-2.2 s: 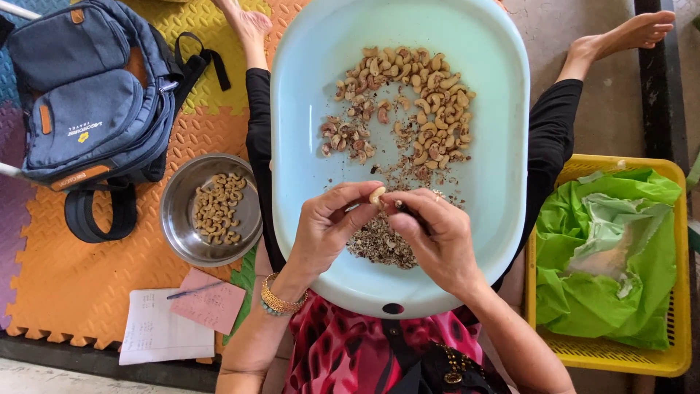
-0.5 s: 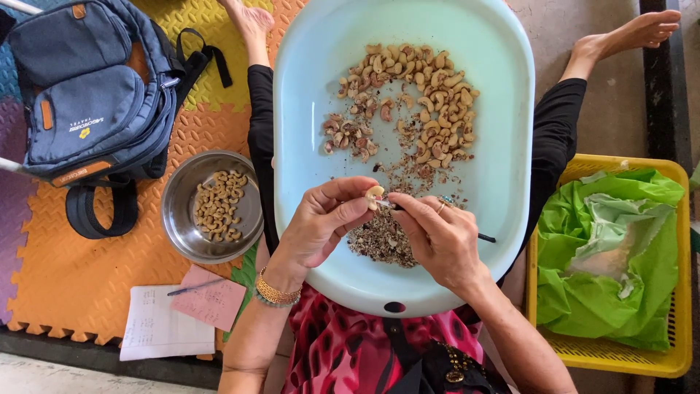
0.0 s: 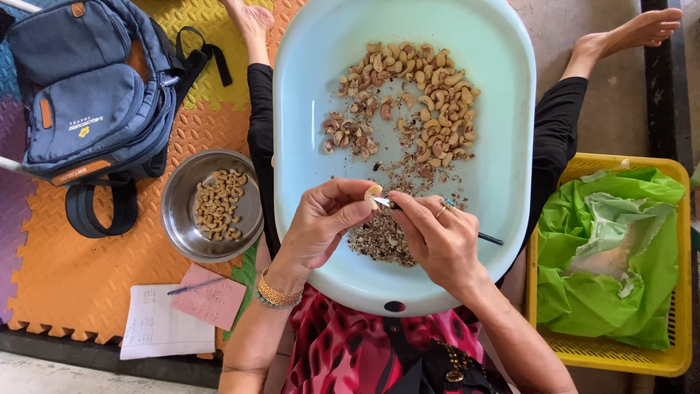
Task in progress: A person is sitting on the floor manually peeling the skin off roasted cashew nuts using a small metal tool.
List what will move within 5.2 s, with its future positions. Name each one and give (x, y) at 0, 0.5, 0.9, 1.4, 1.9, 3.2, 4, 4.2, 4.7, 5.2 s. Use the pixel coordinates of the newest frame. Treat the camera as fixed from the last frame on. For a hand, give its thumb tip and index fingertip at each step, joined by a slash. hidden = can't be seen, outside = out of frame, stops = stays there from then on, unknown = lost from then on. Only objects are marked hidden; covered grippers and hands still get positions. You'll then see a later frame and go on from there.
small metal peeling knife: (390, 205) (401, 204) (399, 203) (404, 204) (389, 201) (402, 208) (489, 191) (491, 187) (496, 189) (490, 190)
left hand: (367, 205)/(369, 184) (368, 203)/(371, 184) (366, 202)/(371, 183) (366, 202)/(369, 182) (367, 202)/(370, 182) (357, 195)/(364, 176) (202, 184)/(198, 176) (266, 146)/(265, 134) (427, 112)/(430, 106) (431, 108)/(431, 103)
right hand: (400, 207)/(392, 193) (407, 204)/(398, 195) (407, 203)/(399, 194) (407, 205)/(400, 198) (403, 207)/(397, 200) (406, 207)/(396, 199) (502, 182)/(493, 170) (503, 183)/(495, 169) (507, 186)/(499, 172) (501, 187)/(491, 175)

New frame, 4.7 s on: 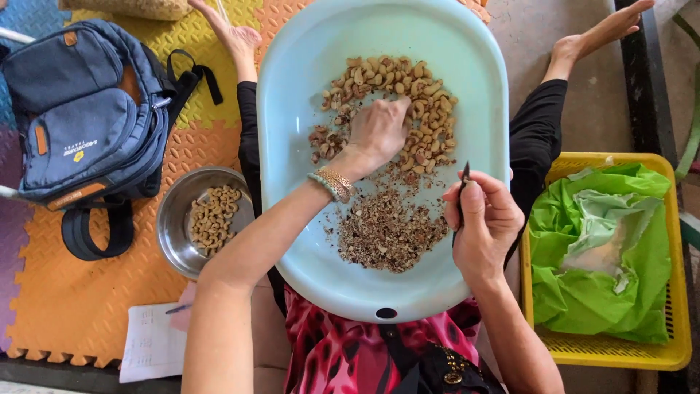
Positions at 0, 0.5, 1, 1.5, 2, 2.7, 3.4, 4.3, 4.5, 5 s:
small metal peeling knife: (463, 190) (457, 192) (419, 179) (395, 189) (396, 195) (392, 205) (376, 205) (372, 203) stops
cashew nut: hidden hidden (397, 171) (378, 191) (375, 195) (362, 193) (359, 190) (352, 188) stops
left hand: (401, 123)/(404, 117) (404, 119)/(405, 115) (391, 177)/(396, 169) (368, 202)/(370, 186) (373, 207)/(372, 188) (355, 199)/(360, 182) (357, 200)/(359, 177) (348, 201)/(353, 176) (347, 201)/(352, 178) (343, 197)/(350, 179)
right hand: (472, 187)/(464, 175) (466, 188)/(457, 177) (421, 190)/(418, 174) (388, 201)/(388, 185) (381, 205)/(380, 194) (386, 206)/(377, 190) (377, 211)/(369, 193) stops

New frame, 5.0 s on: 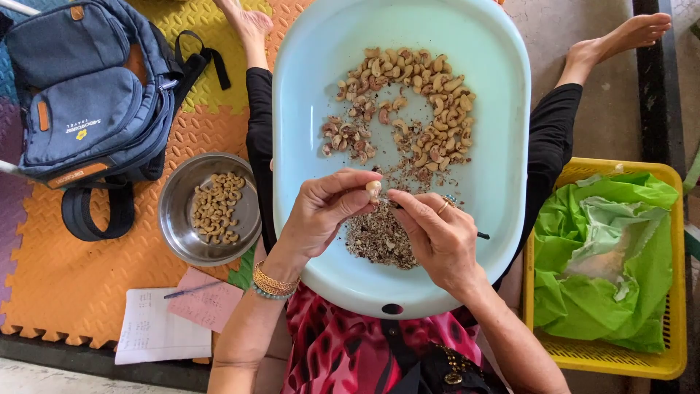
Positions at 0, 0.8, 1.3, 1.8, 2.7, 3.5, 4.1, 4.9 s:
small metal peeling knife: (394, 202) (390, 201) (402, 199) (393, 200) (391, 199) (388, 202) (387, 201) (493, 190)
left hand: (365, 194)/(372, 175) (364, 194)/(369, 176) (364, 193)/(371, 175) (361, 190)/(368, 176) (361, 196)/(366, 184) (361, 198)/(367, 176) (360, 196)/(374, 181) (370, 164)/(384, 155)
right hand: (401, 205)/(391, 192) (402, 202)/(391, 189) (409, 201)/(399, 186) (405, 203)/(395, 190) (404, 199)/(392, 189) (399, 204)/(392, 192) (400, 203)/(391, 191) (495, 192)/(492, 174)

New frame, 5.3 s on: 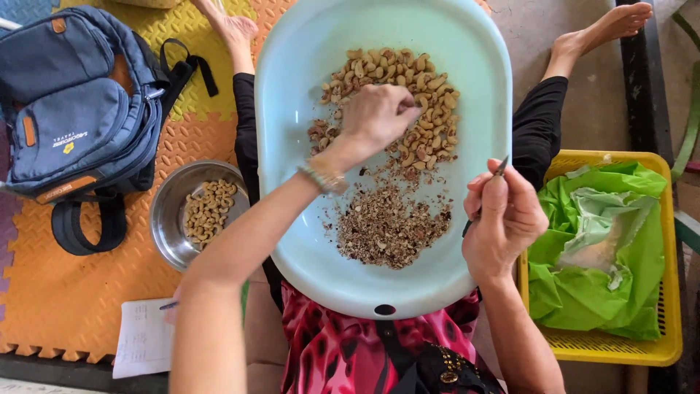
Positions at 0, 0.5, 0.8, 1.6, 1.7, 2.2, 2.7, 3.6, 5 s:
small metal peeling knife: (494, 178) (478, 179) (469, 174) (449, 207) (438, 206) (427, 209) (420, 213) (373, 197) (369, 205)
cashew nut: hidden hidden hidden (420, 176) (410, 178) (396, 188) (384, 189) (360, 192) (354, 191)
left hand: (414, 109)/(409, 112) (422, 107)/(416, 112) (426, 127)/(428, 134) (213, 181)/(227, 168) (190, 191)/(198, 185) (167, 181)/(165, 167) (366, 217)/(375, 191) (349, 199)/(360, 186) (340, 196)/(349, 184)
right hand: (497, 181)/(492, 164) (480, 180)/(476, 163) (452, 175)/(457, 154) (416, 188)/(419, 176) (408, 191)/(410, 180) (398, 202)/(395, 187) (379, 209)/(380, 208) (380, 204)/(364, 180) (378, 208)/(366, 196)

